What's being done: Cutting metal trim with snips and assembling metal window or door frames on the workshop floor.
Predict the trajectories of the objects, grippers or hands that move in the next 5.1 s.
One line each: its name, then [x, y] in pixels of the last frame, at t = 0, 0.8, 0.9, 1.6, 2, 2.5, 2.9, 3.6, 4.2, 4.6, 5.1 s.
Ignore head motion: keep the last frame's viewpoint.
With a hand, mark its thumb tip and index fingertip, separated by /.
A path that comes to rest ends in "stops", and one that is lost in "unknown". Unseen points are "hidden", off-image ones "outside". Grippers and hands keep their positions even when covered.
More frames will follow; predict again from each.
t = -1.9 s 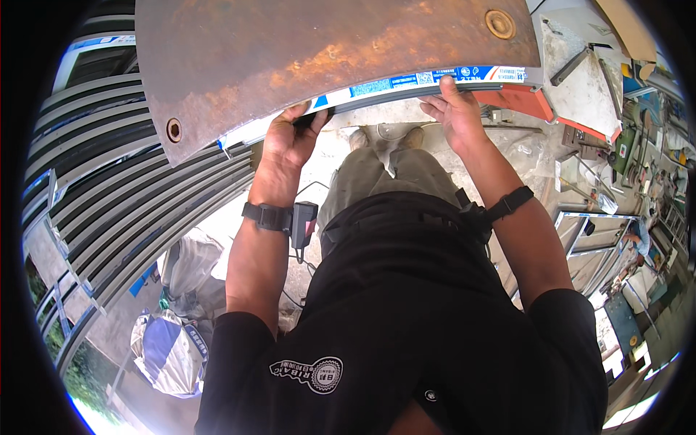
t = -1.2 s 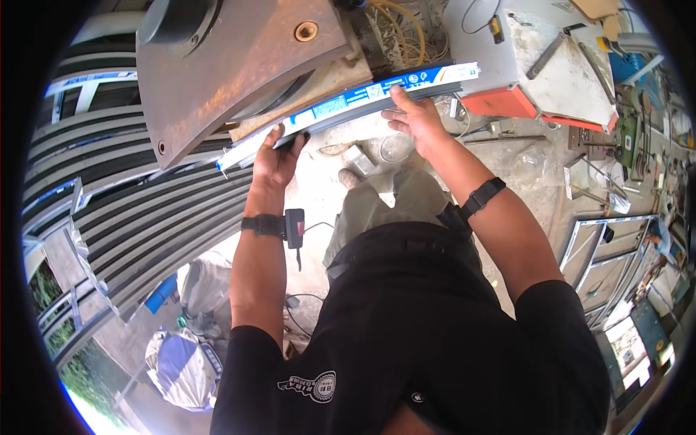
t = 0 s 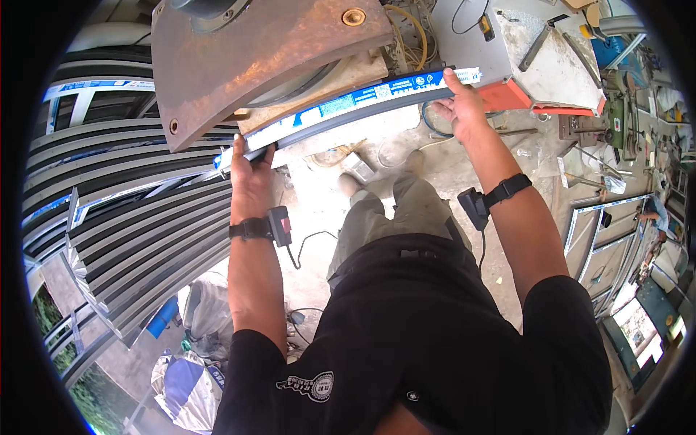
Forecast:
short aluminum frame profile with blue and white film: [350, 105] [341, 104] [344, 103] [344, 119] [343, 153] [333, 163] [361, 172] [469, 182] [510, 140] [529, 149] [539, 181]
left hand: [238, 135]/[248, 133] [239, 127]/[245, 125] [242, 123]/[249, 123] [234, 123]/[246, 119] [228, 168]/[234, 155] [188, 229]/[186, 191] [197, 273]/[162, 181] [358, 402]/[202, 78] [582, 194]/[576, 140] [582, 168]/[579, 137] [576, 189]/[573, 164]
right hand: [446, 69]/[444, 78] [446, 72]/[444, 83] [448, 74]/[446, 85] [449, 114]/[446, 122] [470, 145]/[461, 141] [508, 141]/[483, 125] [533, 145]/[524, 117] [528, 170]/[534, 145] [486, 217]/[480, 210] [478, 249]/[482, 237] [475, 262]/[511, 259]

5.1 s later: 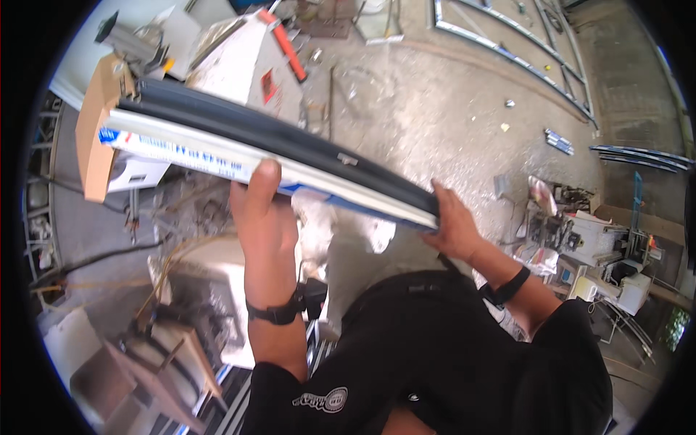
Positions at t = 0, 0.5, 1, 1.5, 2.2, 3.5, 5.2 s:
short aluminum frame profile with blue and white film: [304, 165] [395, 143] [487, 139] [512, 113] [524, 80] [527, 54] [520, 44]
left hand: [269, 160]/[263, 129] [418, 138]/[401, 127] [466, 124]/[457, 122] [379, 123]/[376, 123] [412, 85]/[408, 84] [455, 50]/[450, 51] [489, 26]/[480, 28]
right hand: [426, 231]/[437, 180] [454, 201]/[458, 172] [493, 205]/[499, 192] [509, 145]/[507, 145] [531, 91]/[526, 93] [534, 60]/[532, 64] [525, 51]/[524, 55]

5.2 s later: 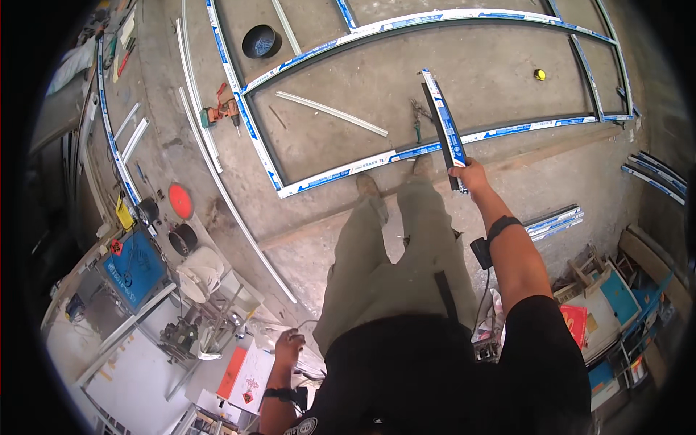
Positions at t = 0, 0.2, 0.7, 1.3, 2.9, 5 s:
short aluminum frame profile with blue and white film: [446, 125] [442, 107] [432, 94] [436, 98] stops
left hand: [302, 337]/[298, 331] [318, 351]/[314, 346] [324, 349]/[321, 347] [323, 345]/[319, 342] [276, 244]/[277, 236] [286, 92]/[286, 85]
right hand: [452, 172]/[457, 163] [448, 158]/[455, 148] [441, 147]/[450, 136] [453, 157]/[461, 154] [490, 184]/[492, 175] [470, 222]/[475, 216]

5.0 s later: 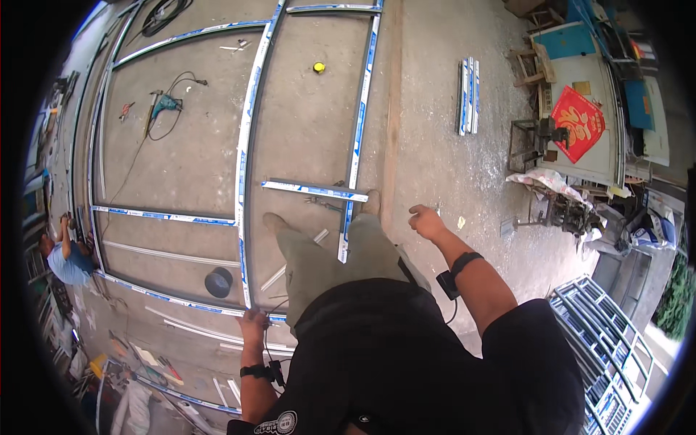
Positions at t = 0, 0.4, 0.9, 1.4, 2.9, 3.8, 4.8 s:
left hand: [263, 312]/[259, 307] [271, 311]/[268, 306] [283, 308]/[280, 304] [279, 309]/[278, 306] [169, 210]/[169, 206] [143, 202]/[147, 205] [138, 202]/[145, 209]
right hand: [412, 221]/[413, 210] [403, 199]/[402, 188] [415, 191]/[413, 180] [374, 180]/[374, 169] [353, 67]/[355, 63] [236, 56]/[240, 54] [177, 39]/[179, 39]

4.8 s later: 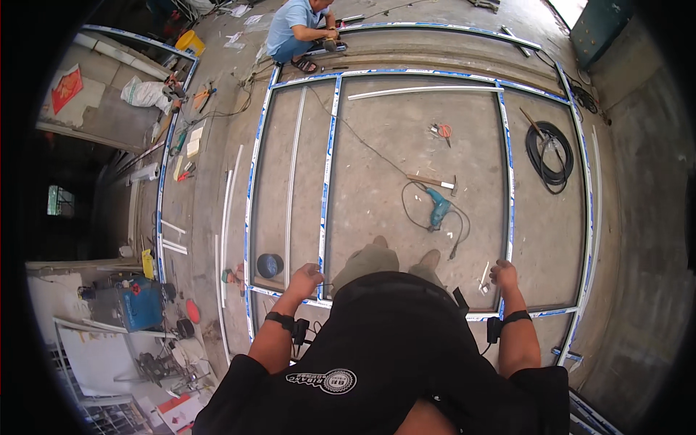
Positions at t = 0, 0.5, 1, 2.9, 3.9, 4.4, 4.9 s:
left hand: [322, 276]/[318, 268] [327, 313]/[328, 308] [260, 247]/[262, 244] unknown
right hand: [493, 268]/[495, 261] [478, 263]/[479, 256] [415, 202]/[419, 192] [428, 130]/[432, 130] [418, 107]/[422, 106] [391, 86]/[395, 85] [388, 75]/[390, 75]

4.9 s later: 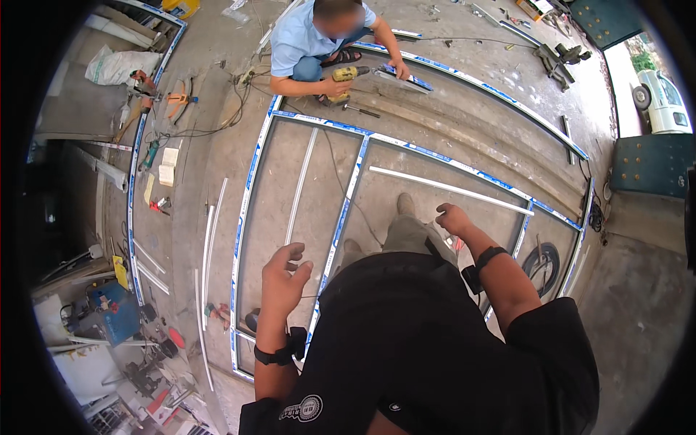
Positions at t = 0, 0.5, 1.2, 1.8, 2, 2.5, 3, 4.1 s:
left hand: [308, 265]/[302, 247] [348, 255]/[341, 232] [351, 266]/[343, 244] [354, 265]/[347, 244] [355, 265]/[347, 243] [351, 266]/[344, 246] [343, 273]/[335, 255] [361, 258]/[350, 238]
right hand: [440, 219]/[440, 209] [455, 195]/[455, 188] [446, 206]/[446, 199] [449, 203]/[447, 196] [446, 203]/[445, 195] [445, 201]/[444, 193] [443, 179]/[443, 171] [441, 158]/[440, 153]

